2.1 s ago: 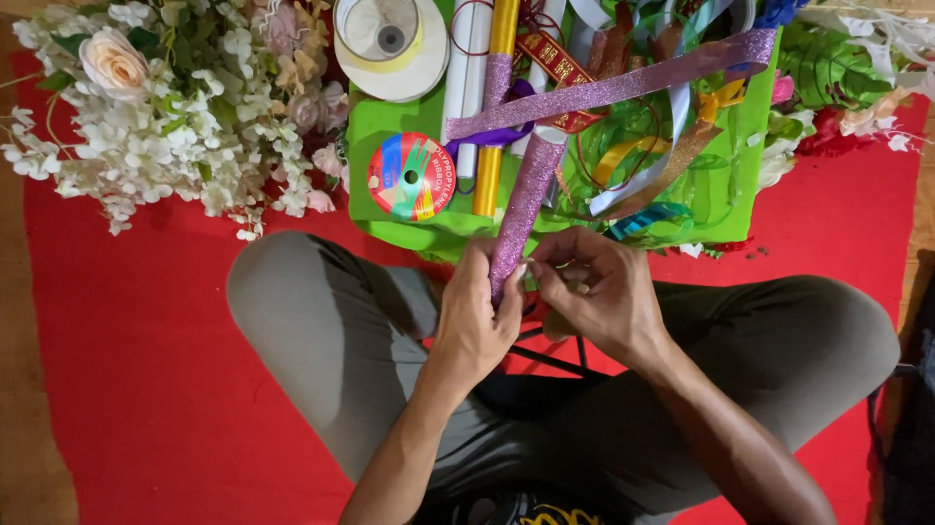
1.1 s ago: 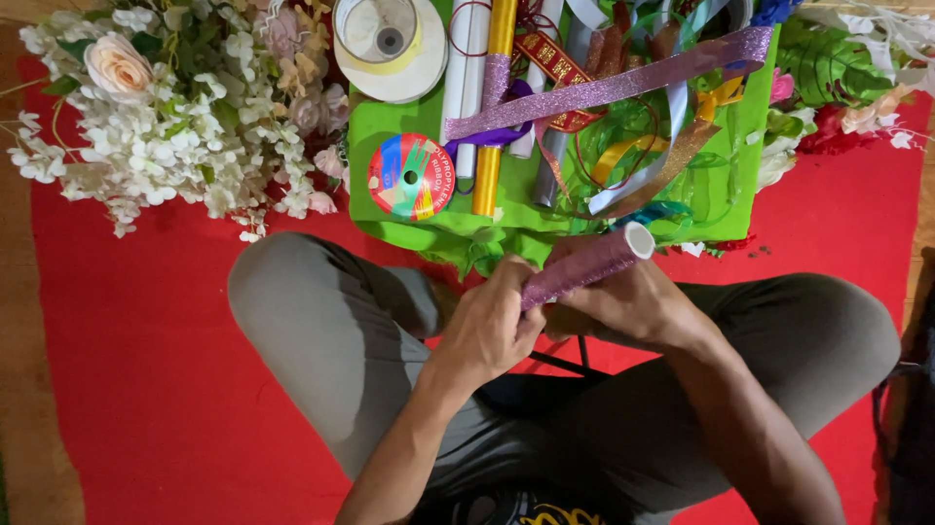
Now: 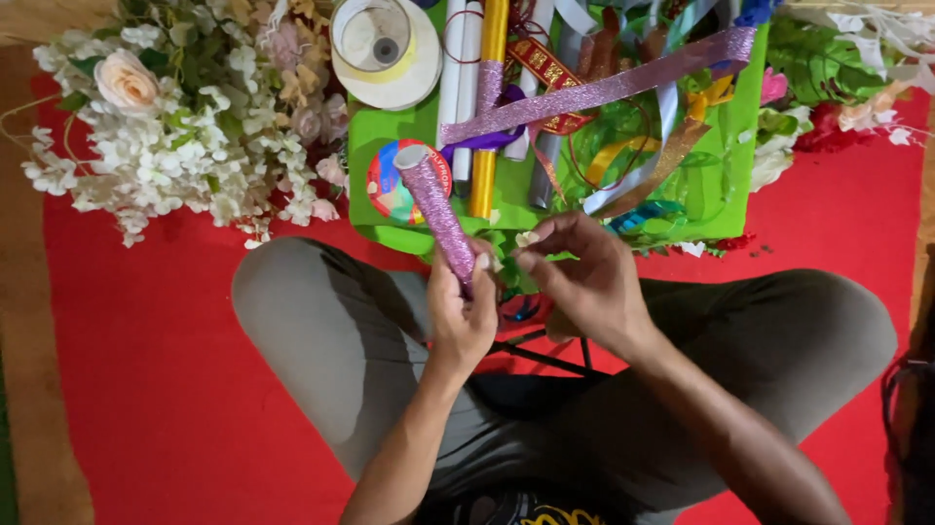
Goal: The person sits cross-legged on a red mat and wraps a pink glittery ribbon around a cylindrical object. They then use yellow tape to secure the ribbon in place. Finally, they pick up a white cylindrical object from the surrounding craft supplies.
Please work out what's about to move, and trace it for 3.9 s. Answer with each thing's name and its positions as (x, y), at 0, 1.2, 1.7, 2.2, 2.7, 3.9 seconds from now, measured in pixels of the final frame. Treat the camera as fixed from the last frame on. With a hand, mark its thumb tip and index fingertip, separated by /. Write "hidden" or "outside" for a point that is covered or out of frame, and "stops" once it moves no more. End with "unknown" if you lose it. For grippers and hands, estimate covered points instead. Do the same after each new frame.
pink glitter-wrapped tube: (446, 230) (414, 241) (457, 244) stops
small piece of pale yellow tape: (526, 238) (450, 158) (477, 177) (477, 261) (478, 262) hidden
left hand: (479, 257)/(485, 252) (451, 262)/(452, 250) (455, 279)/(475, 262) (460, 255)/(485, 217) (454, 255)/(482, 213) (454, 266)/(479, 222)
right hand: (520, 262)/(530, 233) (438, 245)/(455, 161) (462, 268)/(483, 178) (491, 255)/(491, 252) (485, 258)/(481, 260) (479, 262)/(486, 245)

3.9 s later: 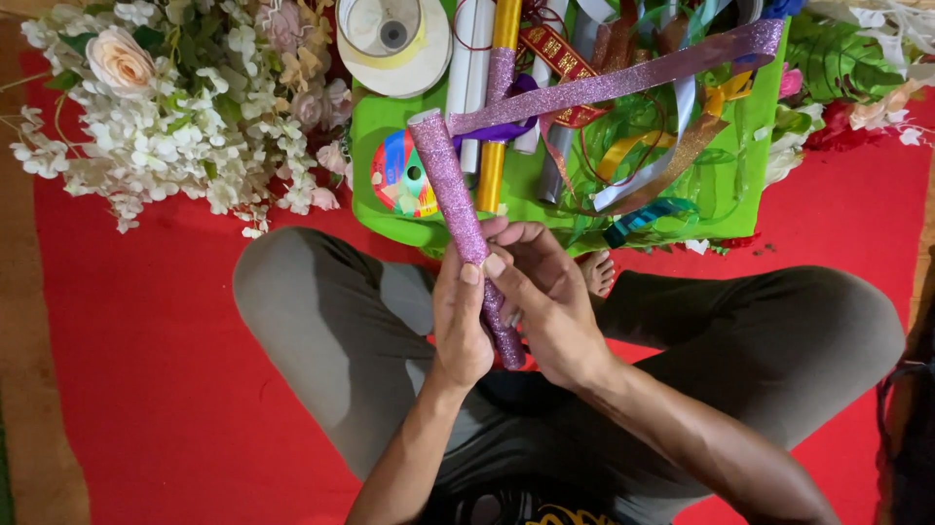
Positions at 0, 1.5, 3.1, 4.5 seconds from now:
pink glitter-wrapped tube: (467, 241) (508, 258) (564, 274) (494, 193)
small piece of pale yellow tape: hidden (505, 282) (563, 284) (497, 202)
left hand: (465, 265)/(491, 220) (492, 275)/(524, 279) (559, 281)/(569, 258) (481, 197)/(489, 183)
right hand: (491, 261)/(497, 243) (509, 285)/(500, 233) (580, 210)/(573, 200) outside/(658, 440)

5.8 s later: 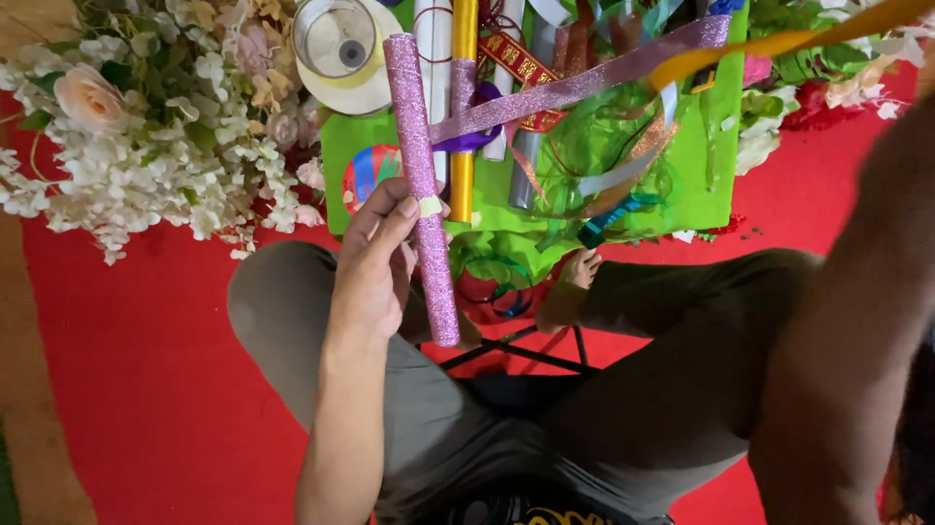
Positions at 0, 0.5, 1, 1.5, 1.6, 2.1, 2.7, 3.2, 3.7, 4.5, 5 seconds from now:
pink glitter-wrapped tube: (424, 193) (417, 190) (364, 193) (334, 192) (344, 196) (383, 208) (391, 223) (334, 243) (344, 240) (391, 188) (428, 191)
yellow satin ribbon: (705, 175) (867, 252) (652, 203) (579, 337) (513, 307) (491, 262) (447, 273) (370, 286) (375, 273) (434, 231) (483, 217)
small piece of pale yellow tape: (430, 207) (421, 211) (370, 204) (343, 208) (354, 210) (390, 224) (395, 244) (335, 256) (344, 247) (390, 205) (426, 211)
left hand: (413, 204)/(422, 190) (405, 205)/(419, 188) (353, 203)/(375, 192) (328, 212)/(337, 201) (337, 214)/(345, 205) (388, 236)/(415, 206) (446, 270)/(423, 236) (370, 284)/(354, 225) (376, 273)/(356, 225) (440, 238)/(427, 182) (475, 220)/(461, 204)

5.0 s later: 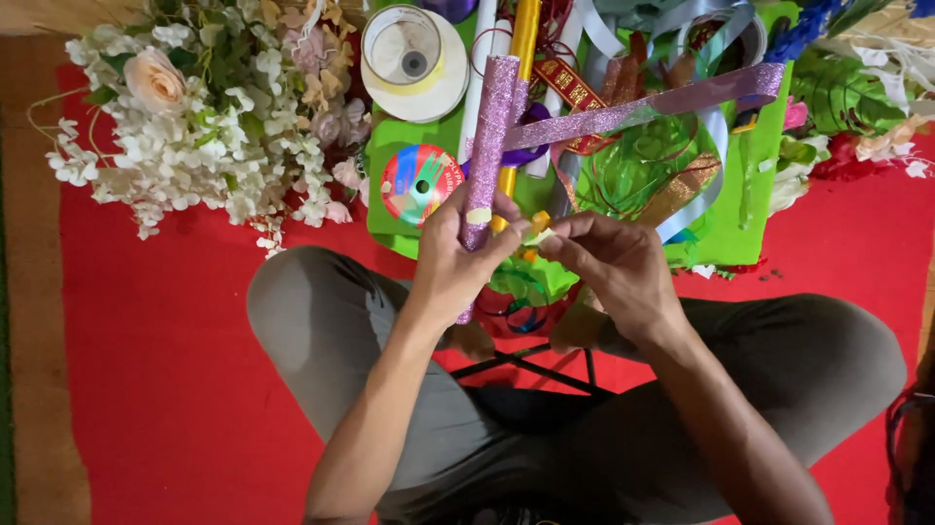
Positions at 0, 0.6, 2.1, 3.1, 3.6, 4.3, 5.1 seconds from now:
pink glitter-wrapped tube: (482, 197) (524, 230) (518, 238) (423, 187) (425, 192) (488, 227) (523, 241)
yellow satin ribbon: (536, 226) (535, 254) hidden (538, 239) (535, 245) (536, 257) (541, 251)
small piece of pale yellow tape: (478, 216) (503, 257) (500, 269) (421, 208) (423, 207) (482, 246) (516, 257)
left hand: (524, 229)/(512, 212) (533, 243)/(514, 251) (529, 255)/(508, 265) (440, 202)/(426, 205) (440, 210)/(421, 212) (524, 249)/(520, 246) (499, 239)/(524, 245)
right hand: (542, 242)/(545, 241) (545, 245)/(549, 239) (545, 251)/(546, 247) (544, 236)/(549, 243) (544, 249)/(546, 251) (538, 248)/(538, 253) (569, 270)/(569, 270)

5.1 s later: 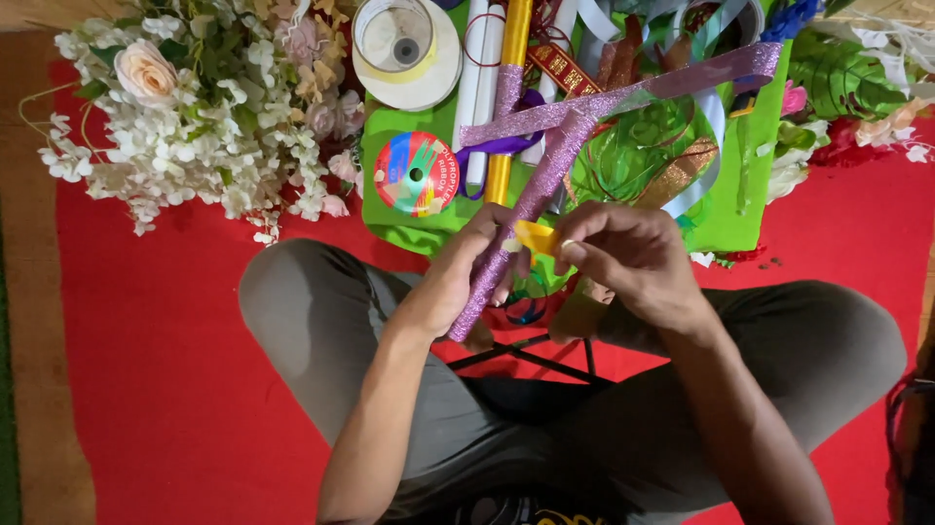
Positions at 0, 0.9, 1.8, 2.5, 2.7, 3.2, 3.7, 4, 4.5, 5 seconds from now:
pink glitter-wrapped tube: (519, 229) (517, 231) (512, 228) (517, 255) (515, 258) (519, 254) (517, 254) (518, 255) (524, 254) (525, 259)
yellow satin ribbon: (536, 238) (523, 233) (522, 229) (531, 241) (534, 244) (541, 253) (540, 256) (536, 256) (539, 249) (542, 258)
left hand: (494, 227)/(520, 233) (501, 215)/(517, 247) (506, 228)/(508, 235) (527, 252)/(513, 262) (528, 265)/(515, 264) (530, 272)/(515, 264) stops
right hand: (564, 256)/(565, 257) (536, 249)/(537, 250) (564, 239)/(562, 233) (534, 255)/(539, 235) (539, 252)/(542, 241) (554, 255)/(549, 251) (545, 245)/(541, 249) stops

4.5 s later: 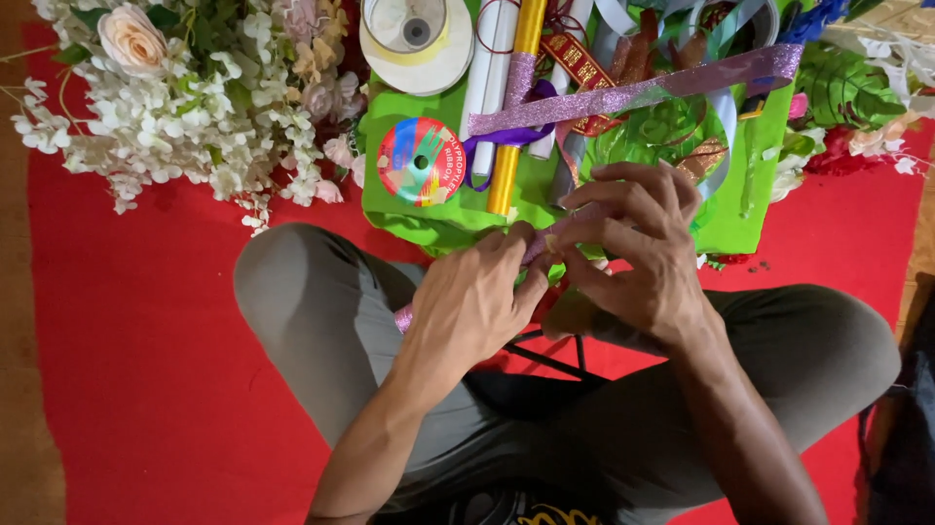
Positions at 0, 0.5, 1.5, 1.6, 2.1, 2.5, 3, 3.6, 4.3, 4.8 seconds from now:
pink glitter-wrapped tube: (535, 248) (535, 252) (524, 259) (523, 259) (529, 260) (534, 258) (555, 290) (562, 295) (571, 257) (535, 216)
yellow satin ribbon: (551, 244) (552, 253) hidden hidden hidden hidden (563, 264) (555, 231) (513, 289) (534, 343)
left hand: (544, 266)/(527, 254) (540, 270)/(524, 256) (545, 253)/(526, 263) (541, 255)/(527, 259) (541, 262)/(525, 256) (546, 262)/(529, 263) (573, 295)/(560, 282) (580, 303)/(564, 284) (550, 300)/(533, 277) (521, 227)/(522, 240)
right hand: (556, 236)/(554, 239) (554, 236)/(548, 243) (559, 256)/(547, 244) (558, 256)/(549, 244) (553, 278)/(558, 223) (634, 260)/(656, 232) (573, 267)/(550, 246) (576, 237)/(546, 179) (554, 312)/(536, 302) (562, 510)/(548, 451)

